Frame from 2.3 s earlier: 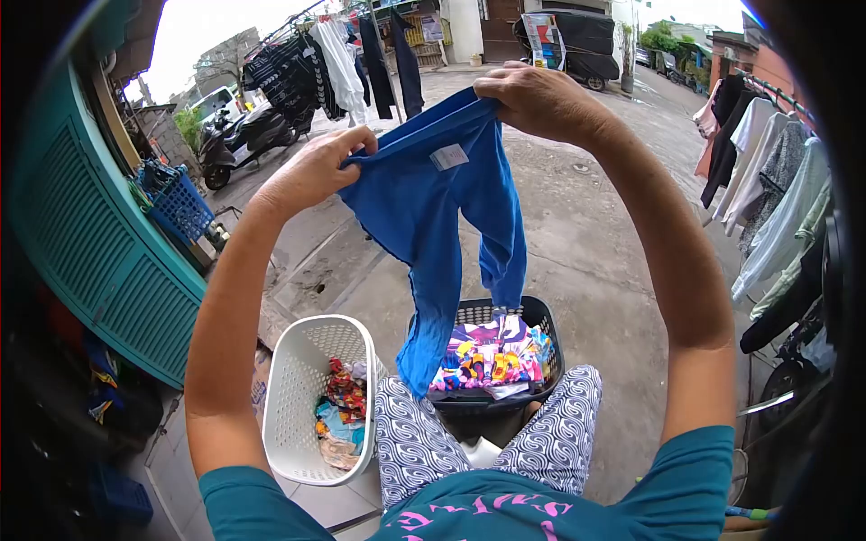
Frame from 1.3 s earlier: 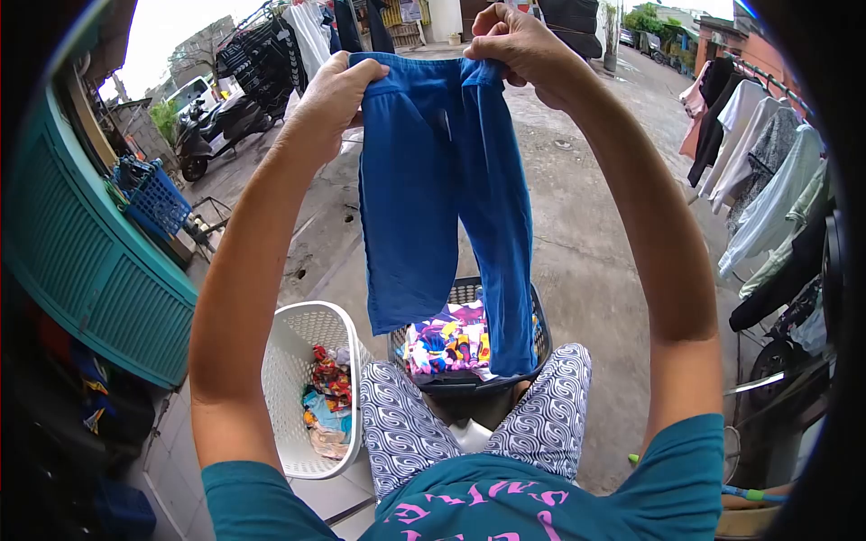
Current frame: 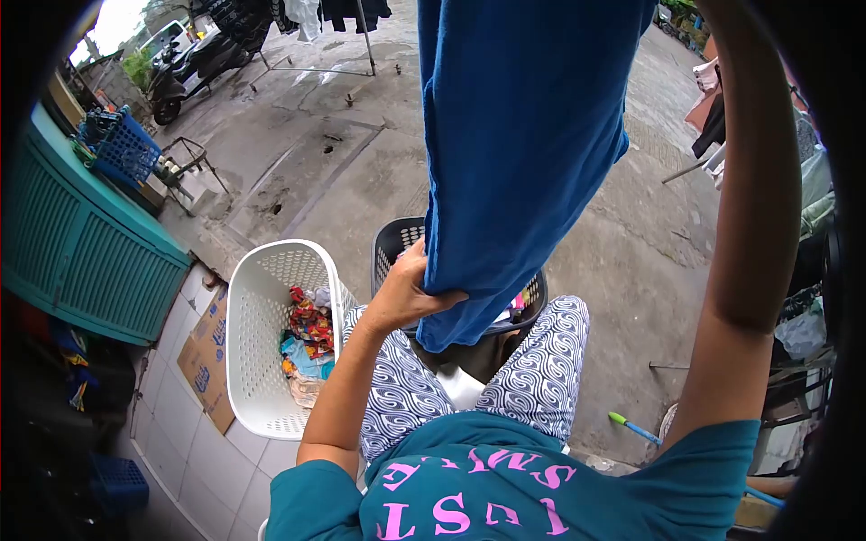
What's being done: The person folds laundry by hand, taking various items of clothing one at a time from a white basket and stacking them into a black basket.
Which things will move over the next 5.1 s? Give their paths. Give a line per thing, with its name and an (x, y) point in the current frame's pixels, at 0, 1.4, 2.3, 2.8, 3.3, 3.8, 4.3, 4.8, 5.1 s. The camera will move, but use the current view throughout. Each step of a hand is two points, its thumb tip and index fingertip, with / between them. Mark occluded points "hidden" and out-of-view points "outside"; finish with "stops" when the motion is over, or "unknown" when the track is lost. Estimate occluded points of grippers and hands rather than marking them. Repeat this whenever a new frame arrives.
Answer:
blue pants: (514, 149) (444, 269) (460, 284) (457, 291) stops
red cartoon-print garment: (310, 322) (310, 322) (310, 322) (310, 322) (311, 322) (303, 311) (281, 232) (401, 169) (446, 176)
left hand: (458, 297)/(461, 257) (386, 267)/(386, 264) (446, 291)/(435, 262) (449, 292)/(433, 269) (300, 319)/(299, 317) (283, 301)/(280, 299) (235, 152)/(242, 131) (278, 112)/(268, 63) (312, 124)/(326, 111)

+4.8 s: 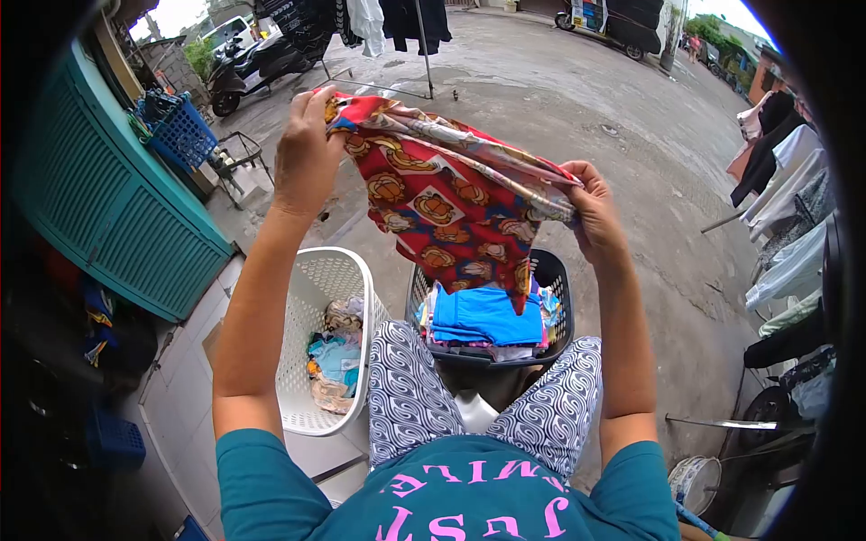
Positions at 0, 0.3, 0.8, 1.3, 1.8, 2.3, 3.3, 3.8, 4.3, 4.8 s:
red cartoon-print garment: (447, 196) (494, 207) (509, 235) (497, 303) (499, 283) (497, 262) (436, 290) stops
cream and yellow donut-print garment: hidden hidden hidden hidden hidden hidden (390, 353) (316, 283) (490, 311) (504, 341)
left hand: (340, 129)/(334, 84) (369, 143)/(382, 133) (373, 226)/(397, 217) (405, 282)/(423, 285) (427, 260)/(425, 261) (412, 276)/(410, 268) (379, 363)/(372, 361) (298, 265)/(305, 259) (462, 322)/(465, 302) (476, 327)/(476, 307)
right hand: (560, 176)/(558, 170) (614, 158)/(600, 147) (644, 255)/(637, 238) (585, 300)/(582, 294) (568, 282)/(571, 271) (575, 295)/(570, 286) (492, 361)/(490, 356) (410, 315)/(404, 301) (532, 269)/(497, 274) (533, 307)/(541, 313)

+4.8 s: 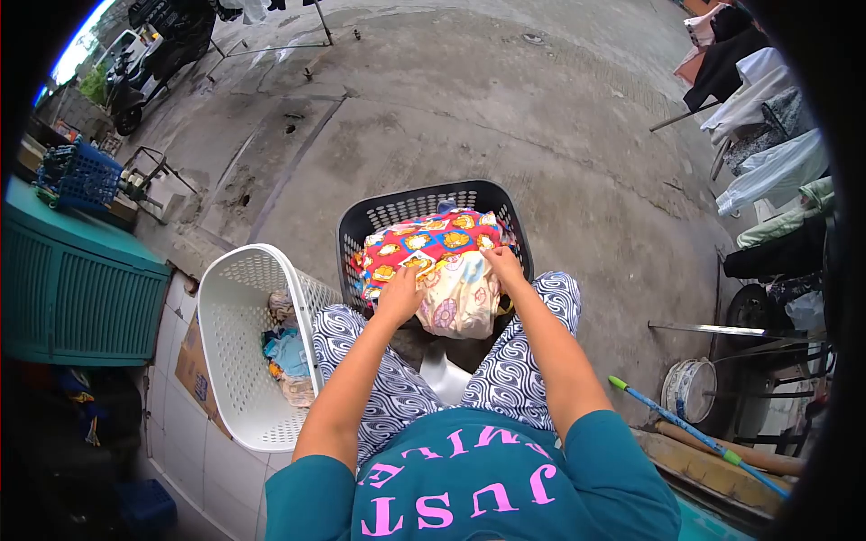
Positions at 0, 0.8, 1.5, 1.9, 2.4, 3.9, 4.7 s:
cream and yellow donut-print garment: (457, 293) (477, 281) (450, 284) (436, 239) (441, 219) (405, 272) (405, 272)
left hand: (420, 291)/(415, 268) (448, 276)/(444, 253) (301, 260)/(307, 248) (265, 224)/(261, 205) (226, 210)/(222, 202) (273, 254)/(269, 242) (330, 347)/(329, 340)
right hand: (481, 251)/(491, 254) (459, 240)/(457, 223) (596, 286)/(604, 244) (603, 238)/(605, 215) (652, 205)/(657, 199) (485, 238)/(484, 221) (455, 319)/(446, 311)

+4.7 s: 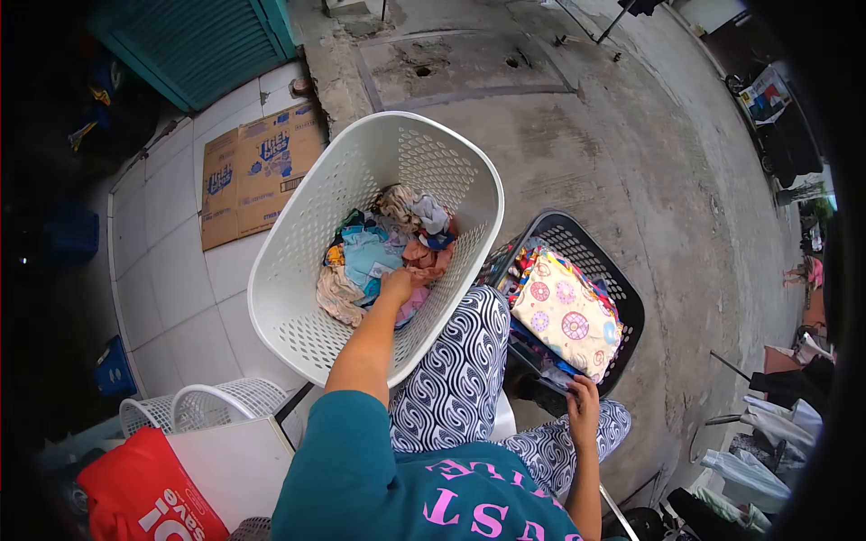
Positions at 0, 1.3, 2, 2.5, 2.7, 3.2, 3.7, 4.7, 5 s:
peach T-shirt: (425, 260) (656, 280) (646, 309) (617, 330) (569, 346) (575, 310) (570, 310) stops
left hand: (407, 285)/(410, 276) (643, 262)/(651, 252) (682, 242)/(679, 243) (585, 353)/(595, 347) (535, 374)/(539, 366) (574, 316)/(591, 300) (566, 322)/(573, 303) (380, 288)/(383, 282) (377, 293)/(374, 288)
right hand: (569, 397)/(570, 386) (762, 361)/(765, 352) (748, 385)/(746, 381) (681, 433)/(681, 427) (632, 436)/(631, 432) (631, 347)/(645, 337) (589, 374)/(590, 363) (589, 474)/(593, 464) (563, 504)/(571, 489)

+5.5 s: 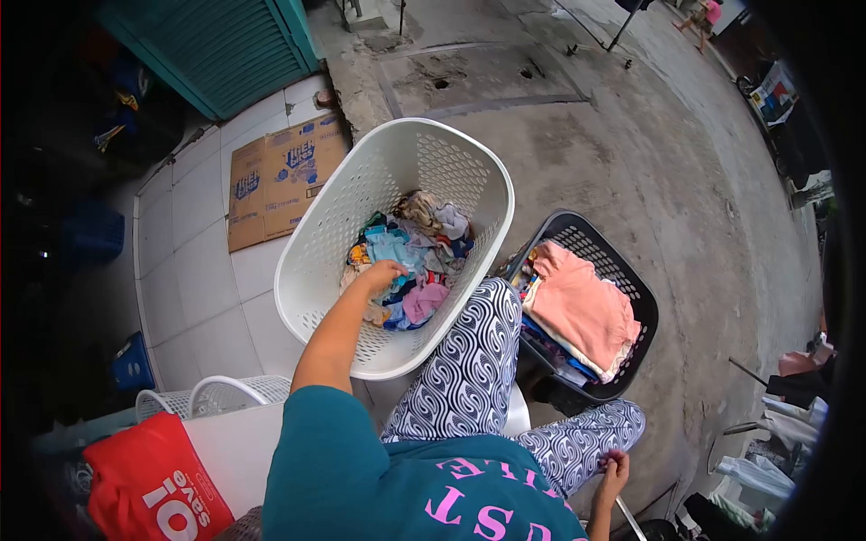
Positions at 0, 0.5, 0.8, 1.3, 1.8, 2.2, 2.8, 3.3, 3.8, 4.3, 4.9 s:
light blue printed T-shirt: (395, 250) (395, 250) (395, 256) (542, 260) (693, 326) (668, 367) (671, 313) (605, 328) (573, 312) (584, 311) (584, 311)
pale printed pants with orange waistband: (355, 280) (355, 280) (355, 280) (355, 280) (355, 280) (355, 280) (355, 280) (355, 280) (355, 280) (355, 280) (378, 285)
left hand: (398, 276)/(405, 274) (397, 285)/(394, 276) (396, 286)/(392, 278) (568, 258)/(572, 249) (627, 338)/(643, 302) (678, 302)/(684, 292) (646, 311)/(656, 302) (599, 311)/(598, 292) (552, 221)/(556, 211) (417, 234)/(413, 229) (378, 269)/(377, 260)
right hand: (611, 460)/(610, 453) (593, 419)/(592, 411) (600, 431)/(599, 425) (590, 290)/(613, 209) (819, 355)/(818, 344) (750, 405)/(761, 392) (719, 392)/(720, 392) (663, 381)/(669, 382) (640, 353)/(649, 346) (529, 376)/(539, 352) (542, 362)/(541, 348)

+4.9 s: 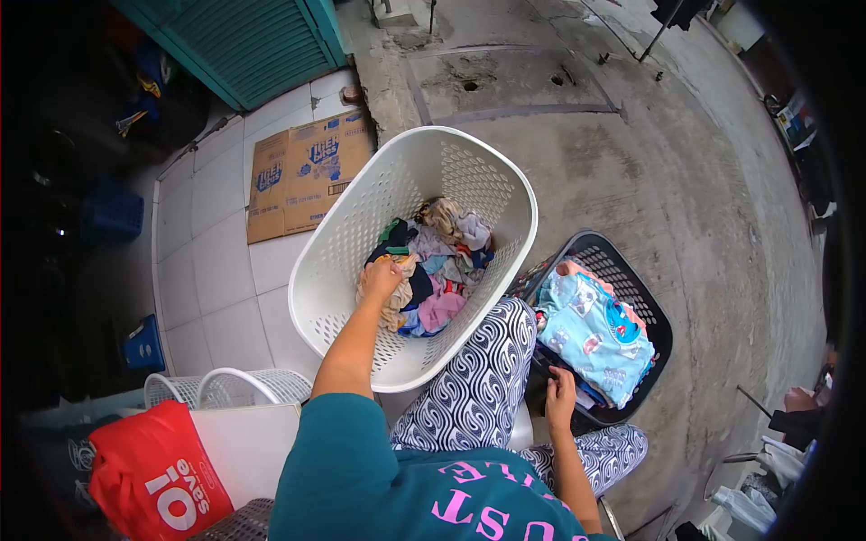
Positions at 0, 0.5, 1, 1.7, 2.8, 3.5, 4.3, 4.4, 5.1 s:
pale printed pants with orange waistband: (394, 292) (546, 466) hidden hidden (709, 465) hidden (747, 522) hidden hidden
left hand: (395, 276)/(395, 267) (544, 350)/(562, 347) unknown
right hand: (551, 384)/(552, 370) (586, 358)/(597, 304) unknown

